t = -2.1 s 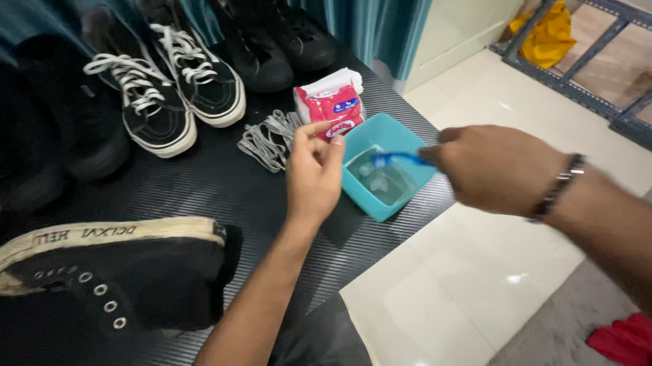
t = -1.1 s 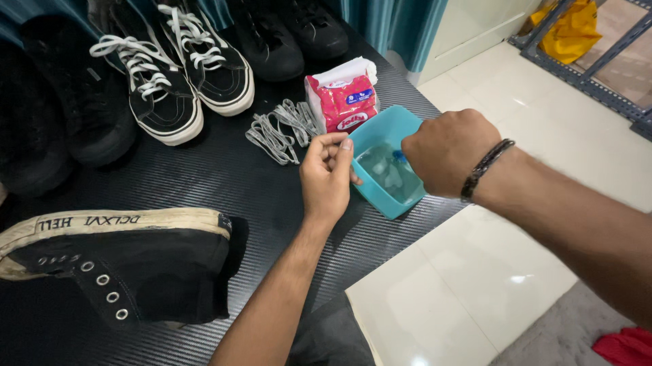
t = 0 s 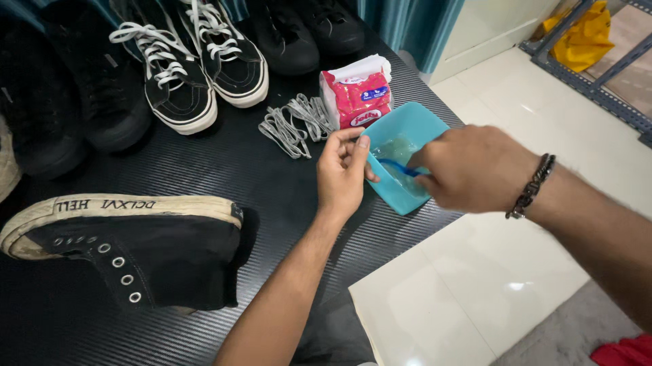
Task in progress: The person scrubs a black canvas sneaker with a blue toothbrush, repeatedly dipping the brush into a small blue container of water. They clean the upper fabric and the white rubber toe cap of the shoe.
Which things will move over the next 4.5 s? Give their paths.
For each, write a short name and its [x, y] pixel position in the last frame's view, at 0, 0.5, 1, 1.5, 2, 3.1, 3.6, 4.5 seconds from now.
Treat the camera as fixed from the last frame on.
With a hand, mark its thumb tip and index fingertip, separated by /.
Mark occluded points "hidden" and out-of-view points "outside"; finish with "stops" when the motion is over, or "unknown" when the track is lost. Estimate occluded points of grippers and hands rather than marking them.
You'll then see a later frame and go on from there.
blue toothbrush: [403, 170] [409, 155] [406, 173] [413, 162] [420, 148] [426, 160] [432, 160] [436, 153]
left hand: [366, 145]/[365, 138] [368, 145]/[368, 138] [368, 146]/[368, 138] [369, 147]/[369, 138] [370, 147]/[369, 138] [374, 147]/[372, 143] stops
right hand: [422, 187]/[419, 179] [428, 170]/[424, 174] [416, 179]/[455, 187] [429, 181]/[414, 170] [441, 167]/[445, 172] [440, 176]/[431, 164] [446, 175]/[438, 161] [450, 166]/[442, 151]

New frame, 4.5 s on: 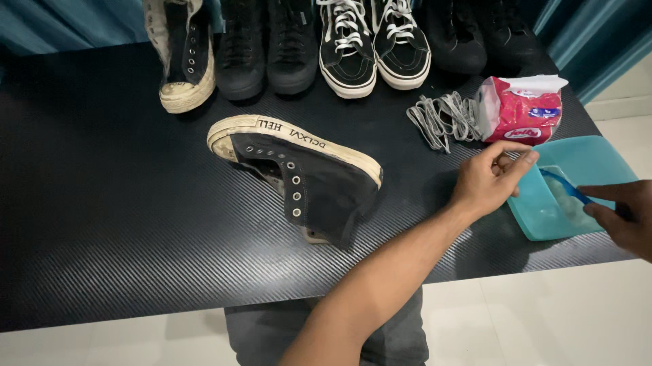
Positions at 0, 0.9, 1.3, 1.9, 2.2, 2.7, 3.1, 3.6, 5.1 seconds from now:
blue toothbrush: [575, 192] [585, 191] [557, 183] [363, 212] [398, 191] [368, 217] [368, 207] [374, 192] [376, 203]
left hand: [534, 163]/[532, 161] [535, 171]/[529, 161] [358, 255]/[371, 257] [302, 171]/[329, 182] [307, 170]/[333, 180] [304, 179]/[332, 185] [299, 174]/[330, 183] stops
right hand: [587, 211]/[582, 193] [602, 208]/[595, 196] [547, 214]/[535, 203] [379, 256]/[372, 213] [404, 241]/[405, 198] [398, 256]/[381, 221] [402, 247]/[377, 208] [404, 239]/[377, 200] [405, 246]/[383, 209]

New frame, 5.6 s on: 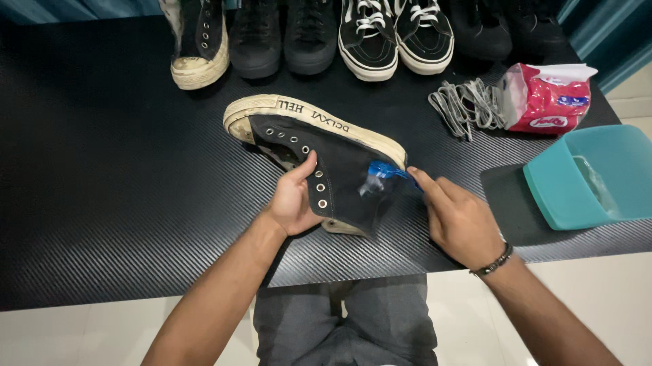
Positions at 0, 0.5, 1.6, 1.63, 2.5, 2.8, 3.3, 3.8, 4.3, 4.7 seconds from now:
blue toothbrush: [403, 175] [368, 175] [376, 165] [379, 159] [373, 170] [374, 169] [380, 159] [385, 149] [387, 144] [364, 137]
black high-top sneaker with lettered sole: [325, 157] [304, 145] [305, 145] [306, 144] [303, 144] [303, 141] [299, 141] stops
left hand: [317, 156]/[349, 168] [290, 142]/[325, 149] [305, 128]/[336, 140] [306, 128]/[336, 140] [304, 129]/[335, 137] [304, 127]/[336, 137] [295, 126]/[326, 137] stops
right hand: [428, 203]/[412, 178] [384, 183]/[389, 185] [389, 175]/[401, 180] [390, 173]/[403, 179] [387, 175]/[400, 181] [387, 177]/[399, 180] [391, 171]/[404, 177] [394, 168]/[404, 174] [399, 161]/[410, 164] [378, 155]/[386, 157]

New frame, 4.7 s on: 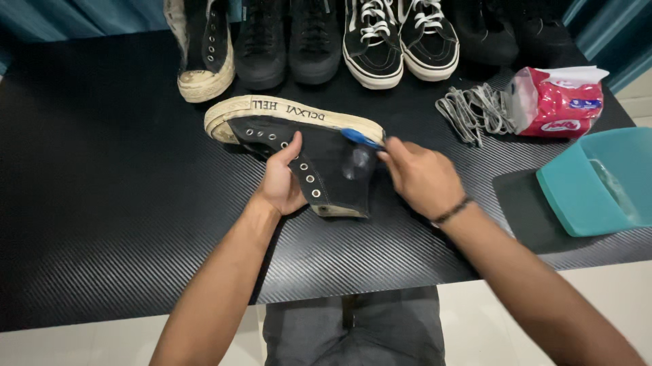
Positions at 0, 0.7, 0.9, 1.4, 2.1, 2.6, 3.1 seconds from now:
blue toothbrush: [373, 144] [399, 159] [364, 145] [376, 145] [408, 154] [388, 146] [397, 166]
left hand: [301, 132]/[334, 145] [305, 133]/[339, 145] [304, 135]/[338, 145] [304, 132]/[338, 144] [304, 133]/[336, 144] [301, 133]/[334, 142] [312, 146]/[328, 148]
right hand: [388, 162]/[397, 164] [410, 172]/[422, 177] [381, 159]/[391, 161] [392, 160]/[405, 163] [426, 170]/[439, 174] [399, 165]/[412, 168] [406, 174]/[422, 179]

